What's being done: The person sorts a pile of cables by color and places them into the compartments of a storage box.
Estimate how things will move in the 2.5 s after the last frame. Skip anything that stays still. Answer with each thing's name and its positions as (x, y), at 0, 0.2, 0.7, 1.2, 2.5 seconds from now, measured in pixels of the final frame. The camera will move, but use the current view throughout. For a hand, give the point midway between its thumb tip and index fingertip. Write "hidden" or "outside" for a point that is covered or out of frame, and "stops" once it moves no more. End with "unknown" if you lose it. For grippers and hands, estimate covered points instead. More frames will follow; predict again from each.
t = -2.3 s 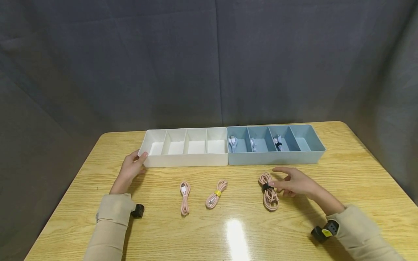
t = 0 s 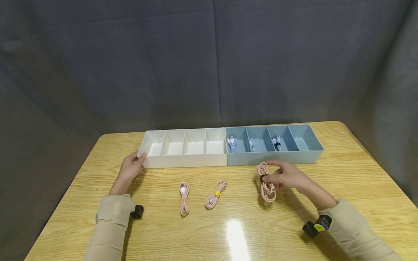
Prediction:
pink cable with black strap: (266, 182) (266, 180) (265, 176) (264, 172) (243, 157)
right hand: (262, 168) (261, 167) (260, 163) (260, 159) (241, 145)

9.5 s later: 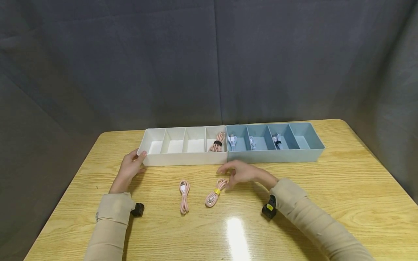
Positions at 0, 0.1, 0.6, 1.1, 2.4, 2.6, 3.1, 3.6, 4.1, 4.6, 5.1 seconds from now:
pink cable with yellow strap: (216, 193) (216, 193) (216, 192) (216, 190) (215, 178) (214, 175) (212, 170) (209, 162) (206, 152) (204, 142) (201, 138)
right hand: (222, 178) (223, 179) (222, 181) (221, 179) (220, 167) (219, 164) (217, 158) (215, 150) (213, 143) (210, 135) (207, 132)

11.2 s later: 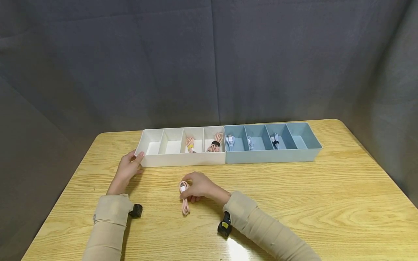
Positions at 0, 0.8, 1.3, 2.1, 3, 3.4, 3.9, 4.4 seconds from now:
pink cable with white plug: (185, 197) (185, 196) (184, 191) (183, 179) (176, 160) (175, 154) (176, 146) (176, 142)
right hand: (183, 187) (183, 185) (183, 180) (182, 169) (178, 152) (177, 145) (178, 138) (178, 135)

